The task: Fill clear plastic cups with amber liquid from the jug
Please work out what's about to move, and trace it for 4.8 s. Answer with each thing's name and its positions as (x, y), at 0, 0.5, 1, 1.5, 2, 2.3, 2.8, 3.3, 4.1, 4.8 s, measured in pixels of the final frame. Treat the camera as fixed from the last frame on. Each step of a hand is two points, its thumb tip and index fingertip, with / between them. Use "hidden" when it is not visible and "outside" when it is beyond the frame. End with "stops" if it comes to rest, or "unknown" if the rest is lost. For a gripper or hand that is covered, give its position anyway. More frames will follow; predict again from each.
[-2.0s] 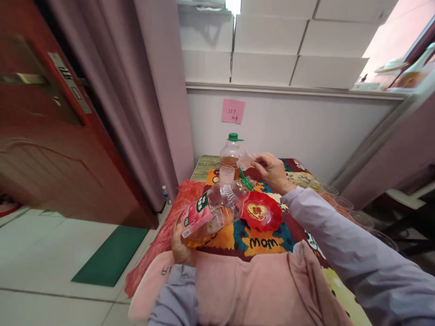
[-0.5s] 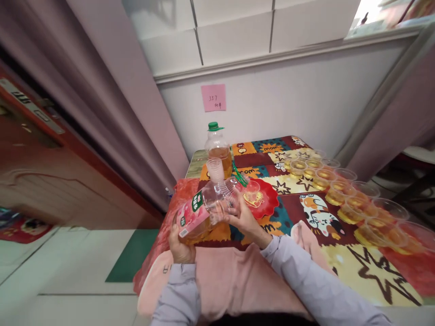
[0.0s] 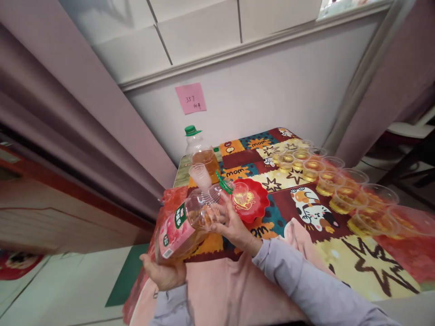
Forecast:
left hand: (143, 251)/(163, 225) (159, 238)/(160, 226) (159, 242)/(167, 229) (157, 242)/(166, 226) (157, 245)/(164, 226) (161, 246)/(161, 225) (159, 244)/(163, 223) stops
right hand: (209, 228)/(218, 191) (215, 223)/(219, 190) (214, 222)/(220, 191) (212, 225)/(218, 192) (213, 222)/(219, 196) (214, 218)/(219, 197) (214, 218)/(217, 200) (214, 218)/(218, 200) (216, 217)/(218, 202) (217, 216)/(218, 203)

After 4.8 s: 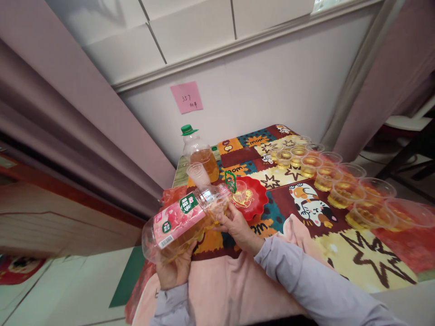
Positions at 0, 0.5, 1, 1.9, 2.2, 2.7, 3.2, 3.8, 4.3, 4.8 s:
left hand: (157, 242)/(163, 223) (156, 243)/(163, 224) (159, 242)/(163, 222) (158, 244)/(163, 222) (157, 243)/(162, 223) (160, 242)/(165, 221) (159, 242)/(164, 222) (160, 242)/(163, 222) (160, 241)/(164, 222) (168, 236)/(166, 221)
right hand: (215, 215)/(216, 201) (215, 214)/(216, 201) (216, 214)/(217, 201) (216, 213)/(217, 201) (216, 213)/(217, 203) (216, 213)/(218, 202) (216, 212)/(217, 202) (216, 213)/(217, 202) (216, 213)/(217, 202) (214, 217)/(221, 192)

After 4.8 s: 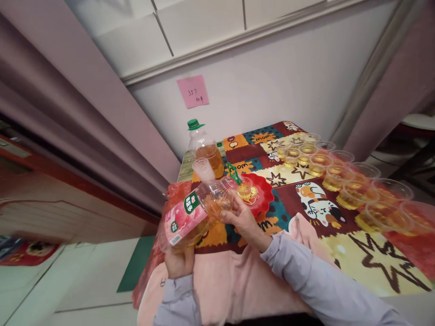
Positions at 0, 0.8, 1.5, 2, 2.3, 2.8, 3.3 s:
clear plastic cup: (245, 189) (245, 189) (241, 187) (242, 186) (260, 172) (302, 164) (301, 164)
left hand: (174, 228)/(171, 213) (165, 234)/(171, 221) stops
right hand: (220, 212)/(226, 188) (223, 215)/(226, 190) (239, 192)/(244, 179) (238, 194)/(245, 181) (255, 175)/(263, 166) (293, 169)/(303, 160) (291, 167)/(303, 162)

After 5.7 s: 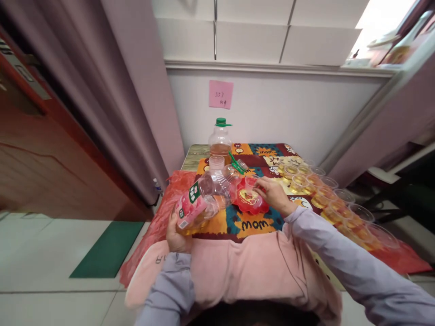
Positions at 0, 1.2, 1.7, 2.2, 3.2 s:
pink towel: (235, 271) (236, 258) (246, 255) (244, 261) (240, 258)
left hand: (175, 212)/(181, 201) (183, 209)/(187, 196) (183, 209)/(189, 196) (182, 208)/(188, 199) (184, 206)/(188, 192)
right hand: (255, 189)/(255, 191) (314, 264)/(305, 260) (325, 248)/(326, 231) (299, 246)/(315, 268) (296, 254)/(295, 248)

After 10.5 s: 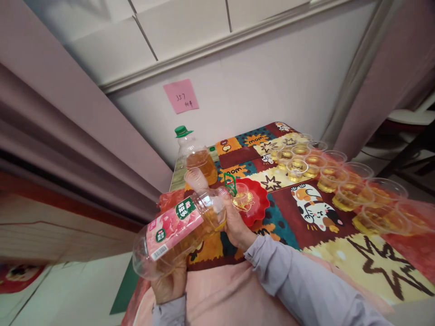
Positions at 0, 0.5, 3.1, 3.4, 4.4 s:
clear plastic cup: (241, 195) (241, 195) (241, 195) (241, 195) (258, 184)
left hand: (150, 245)/(156, 228) (150, 248)/(155, 228) (154, 254)/(162, 236) (149, 256)/(160, 239) (157, 251)/(159, 233)
right hand: (225, 192)/(209, 200) (225, 192)/(209, 201) (224, 198)/(222, 195) (238, 191)/(243, 182) (252, 188)/(257, 174)

